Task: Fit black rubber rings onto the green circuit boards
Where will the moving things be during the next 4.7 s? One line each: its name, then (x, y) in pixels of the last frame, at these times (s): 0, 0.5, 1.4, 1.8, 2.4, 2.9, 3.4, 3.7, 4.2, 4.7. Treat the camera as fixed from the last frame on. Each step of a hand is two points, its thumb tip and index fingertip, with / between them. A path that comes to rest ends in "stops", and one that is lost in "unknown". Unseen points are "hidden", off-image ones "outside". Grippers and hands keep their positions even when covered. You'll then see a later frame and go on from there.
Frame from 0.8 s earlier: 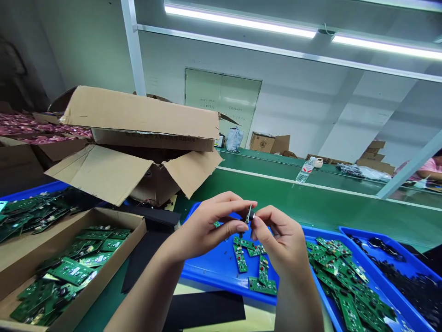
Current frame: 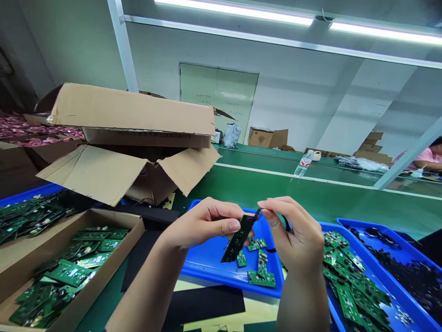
green circuit board: (238, 238) (227, 210) (225, 197) (235, 210) (242, 209) (236, 214) (238, 206) (241, 208) (305, 213) hidden
black rubber strip: (285, 224) (265, 222) (249, 270) (266, 284) (251, 257) (238, 254) (252, 167) (244, 165) (309, 178) (343, 228)
left hand: (247, 229)/(251, 244) (233, 214)/(242, 202) (225, 205)/(239, 200) (229, 210)/(246, 199) (236, 216)/(251, 198) (235, 211)/(250, 208) (241, 196)/(238, 186) (237, 194)/(239, 193) (240, 193)/(241, 179) (232, 192)/(235, 187)
right hand: (266, 210)/(257, 211) (250, 212)/(240, 209) (244, 218)/(239, 234) (243, 220)/(244, 241) (242, 215)/(243, 228) (251, 212)/(254, 228) (250, 206)/(273, 173) (245, 208)/(263, 170) (311, 213)/(328, 185) (331, 254)/(350, 233)

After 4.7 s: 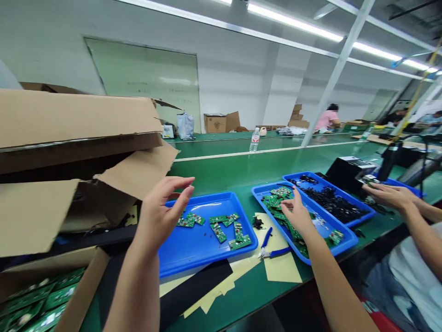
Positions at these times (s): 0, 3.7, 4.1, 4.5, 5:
black rubber strip: (285, 185) (204, 186) (208, 196) (213, 207) (222, 207)
right hand: (281, 207)/(289, 187) (197, 176)/(197, 171) (207, 193)/(203, 198) (213, 200)/(212, 210) (211, 200)/(212, 210)

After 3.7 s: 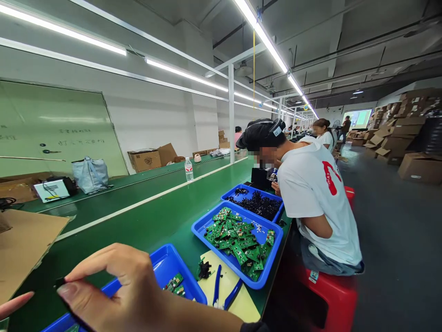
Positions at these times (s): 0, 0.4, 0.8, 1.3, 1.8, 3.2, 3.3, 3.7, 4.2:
black rubber strip: (70, 306) (75, 327) outside outside outside (110, 302) (115, 297) (85, 327) outside
right hand: (48, 297)/(49, 285) outside outside outside outside (83, 312)/(63, 328) (91, 304)/(71, 322) (91, 310)/outside (97, 309)/outside

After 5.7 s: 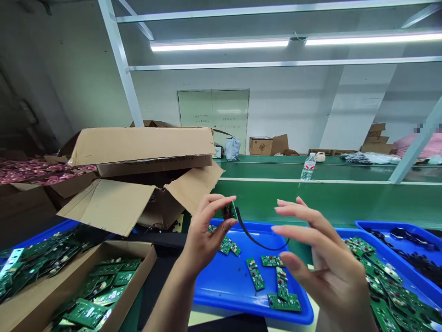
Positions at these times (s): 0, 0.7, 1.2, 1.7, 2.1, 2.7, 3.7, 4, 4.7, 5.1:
black rubber strip: (258, 243) (271, 268) (285, 272) (275, 263) (276, 241) (264, 218) (262, 232) (272, 218) (275, 262) (271, 251)
green circuit board: (230, 212) (241, 218) (249, 229) (254, 231) (253, 226) (248, 238) (244, 253) (245, 233) (241, 222) (241, 225)
left hand: (236, 220)/(238, 201) (242, 226)/(250, 216) (252, 236)/(256, 214) (256, 236)/(262, 214) (254, 234)/(260, 210) (254, 221)/(261, 239) (255, 233)/(238, 257) (254, 239)/(266, 239) (244, 229)/(248, 220) (236, 227)/(244, 229)
right hand: (280, 244)/(272, 238) (257, 236)/(254, 243) (257, 234)/(258, 246) (257, 230)/(257, 233) (257, 225)/(259, 216) (264, 219)/(260, 224) (268, 231)/(257, 233) (266, 230)/(264, 202) (286, 215)/(265, 210) (254, 235)/(255, 245)

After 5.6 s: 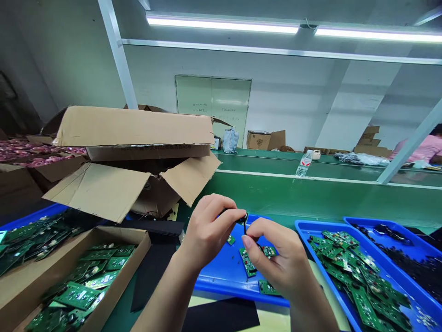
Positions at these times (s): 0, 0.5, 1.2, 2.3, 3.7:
black rubber strip: (246, 232) (259, 233) (262, 211) (269, 231) hidden
green circuit board: (240, 218) (237, 214) (237, 221) (243, 234) hidden
left hand: (236, 213)/(244, 216) (232, 209)/(238, 217) (237, 217)/(240, 222) (244, 232)/(245, 237) (233, 238)/(230, 230)
right hand: (246, 238)/(249, 253) (251, 229)/(257, 245) (254, 217)/(259, 191) (254, 230)/(252, 236) (339, 225)/(357, 212)

